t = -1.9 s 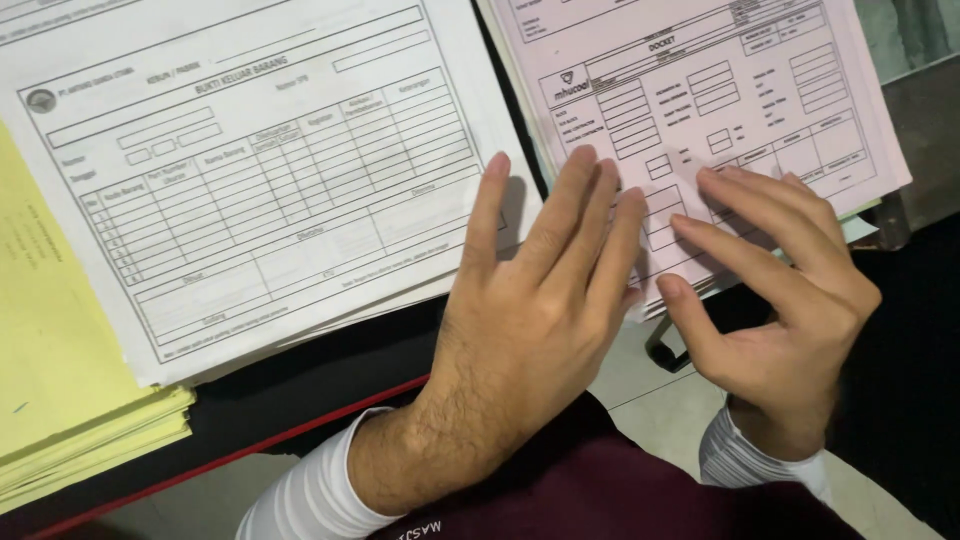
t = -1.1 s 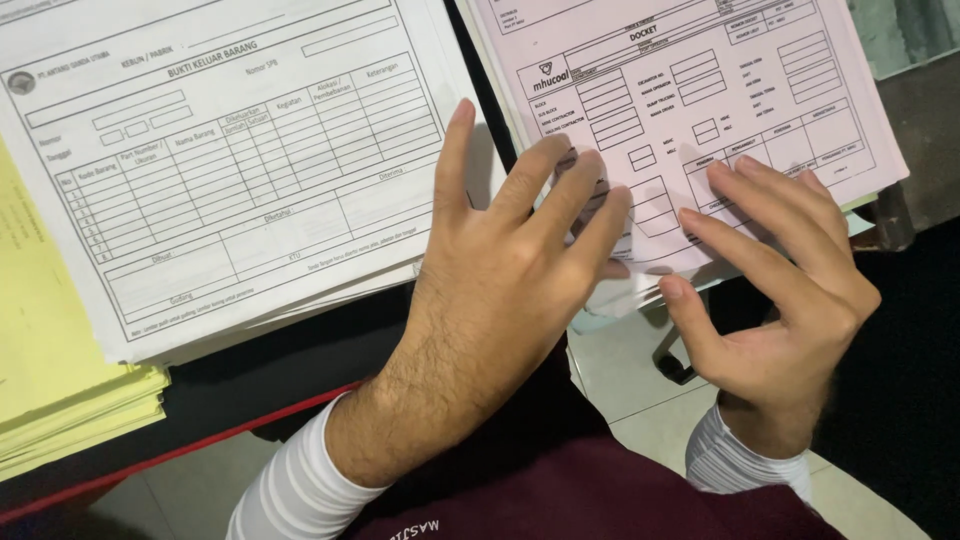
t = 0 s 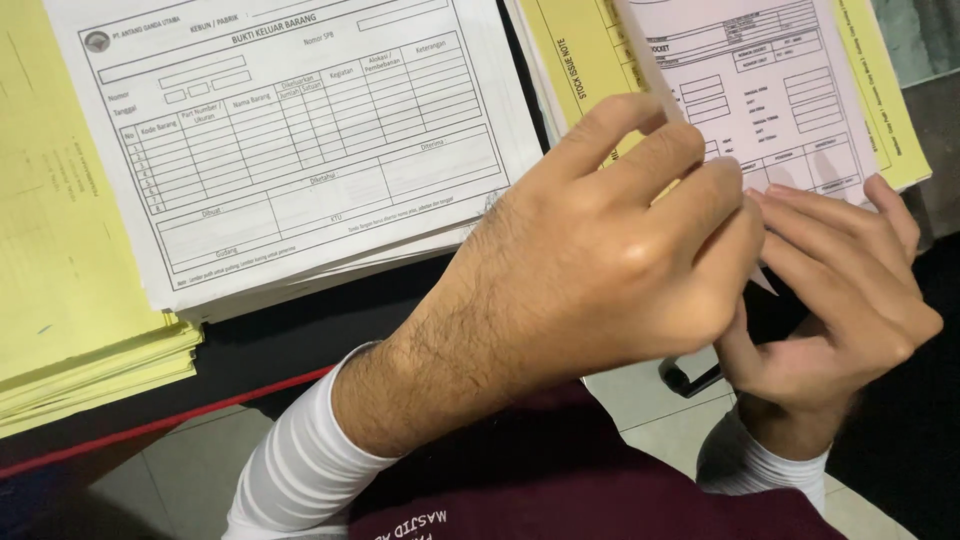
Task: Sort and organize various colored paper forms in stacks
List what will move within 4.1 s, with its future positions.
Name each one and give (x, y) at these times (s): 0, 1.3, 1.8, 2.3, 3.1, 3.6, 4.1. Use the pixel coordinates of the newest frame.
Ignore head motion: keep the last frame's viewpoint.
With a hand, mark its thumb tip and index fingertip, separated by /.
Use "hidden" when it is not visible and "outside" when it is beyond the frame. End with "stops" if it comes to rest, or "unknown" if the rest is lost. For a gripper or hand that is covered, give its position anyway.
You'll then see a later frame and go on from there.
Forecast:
pink docket form: (742, 67) outside outside outside outside outside outside
left hand: (695, 174)/(673, 247) outside outside outside outside outside (331, 434)/(338, 405)
right hand: (729, 267)/(735, 226) outside outside outside outside outside (588, 307)/(586, 265)

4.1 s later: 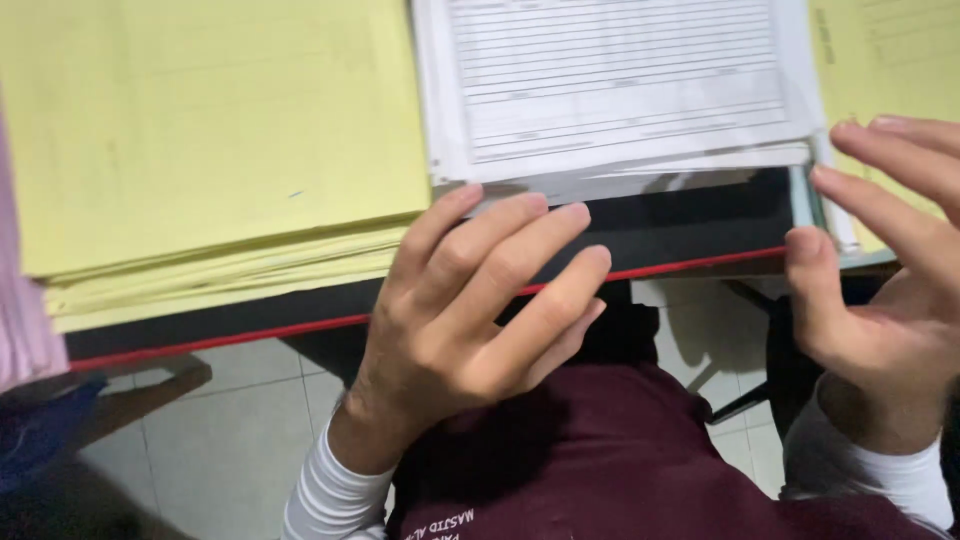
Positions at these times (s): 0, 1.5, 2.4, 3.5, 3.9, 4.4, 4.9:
yellow stock issue note: (893, 67) outside (521, 106) (125, 58) (119, 58) outside outside
left hand: (595, 283)/(594, 261) outside (580, 258)/(598, 242) (134, 263)/(114, 178) (151, 242)/(124, 179) (236, 179)/(98, 72) (240, 169)/(119, 71)
right hand: (804, 217)/(814, 173) outside (707, 222)/(634, 215) (291, 174)/(192, 133) (340, 297)/(188, 202) (256, 179)/(132, 61) (248, 77)/outside

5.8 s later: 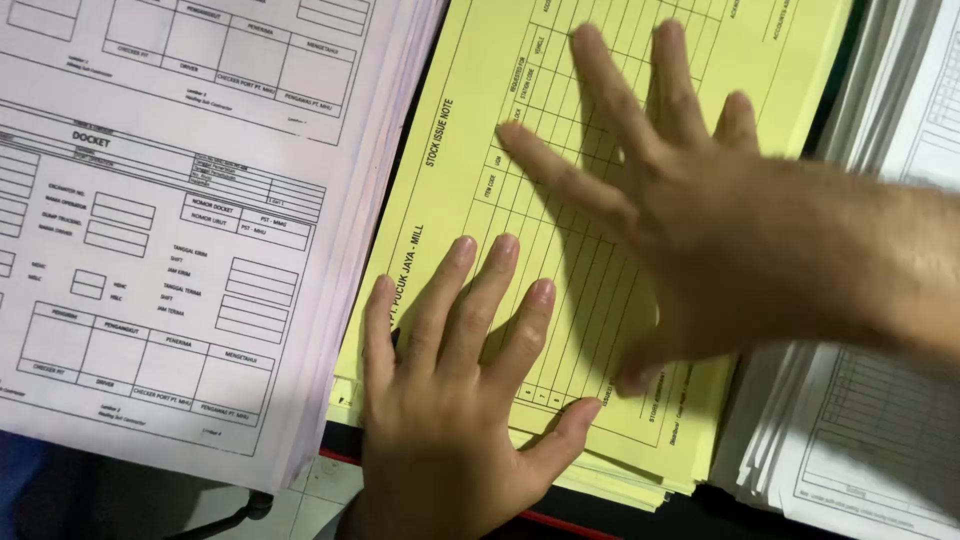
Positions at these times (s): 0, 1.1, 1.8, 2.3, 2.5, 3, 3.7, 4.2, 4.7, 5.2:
yellow stock issue note: (578, 165) (556, 231) stops
left hand: (600, 395)/(548, 290) (661, 396)/(549, 336) outside outside outside outside outside outside outside outside
right hand: (617, 397)/(502, 118) outside outside outside outside outside outside outside outside outside

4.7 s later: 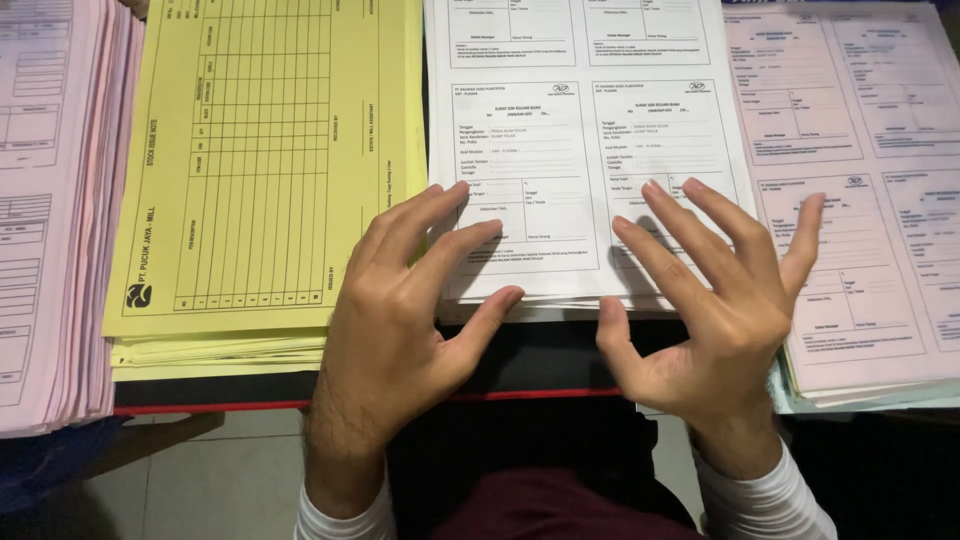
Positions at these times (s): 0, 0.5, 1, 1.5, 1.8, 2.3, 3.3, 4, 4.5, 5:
white four-panel form: (582, 83) (579, 79) (560, 92) stops
pink four-panel form: (862, 165) (862, 165) (862, 165) (862, 165) (862, 165) (880, 173) (933, 176) (929, 149) (726, 243) (231, 225)
left hand: (518, 289)/(493, 227) (615, 203)/(637, 121) (587, 195)/(606, 67) (588, 211)/(603, 67) (636, 197)/(622, 72) (850, 316)/outside outside outside (578, 432)/(565, 419) outside
right hand: (607, 287)/(615, 233) (591, 278)/(613, 270) (597, 324)/(619, 290) (799, 357)/(848, 301) (816, 349)/(852, 298) outside outside outside (848, 390)/(861, 332) (315, 318)/(296, 339)

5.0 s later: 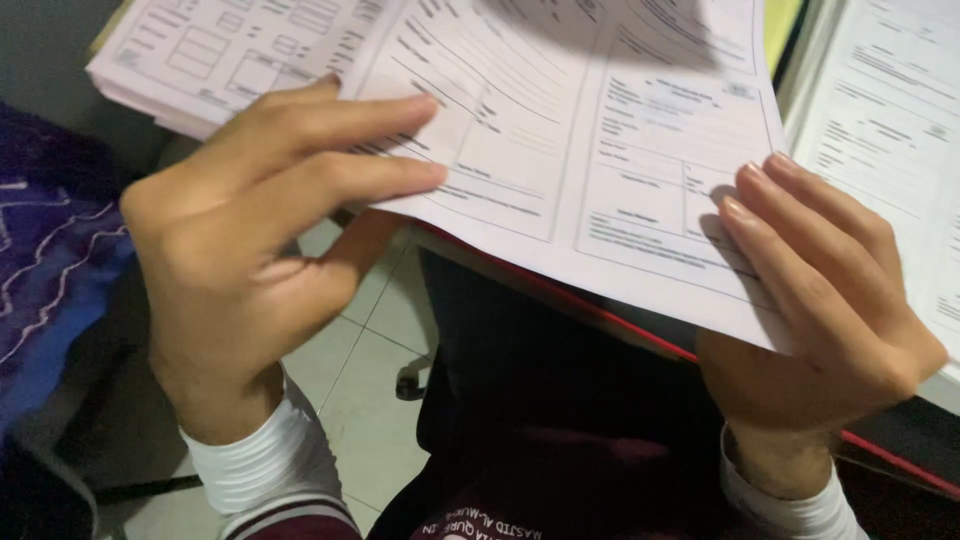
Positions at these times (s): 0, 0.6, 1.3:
pink four-panel form: (585, 98) (322, 34) (312, 38)
left hand: (400, 174)/(432, 178) (73, 104)/(41, 12) (110, 75)/(84, 24)
right hand: (718, 208)/(728, 215) (373, 144)/(314, 89) (328, 173)/(313, 105)

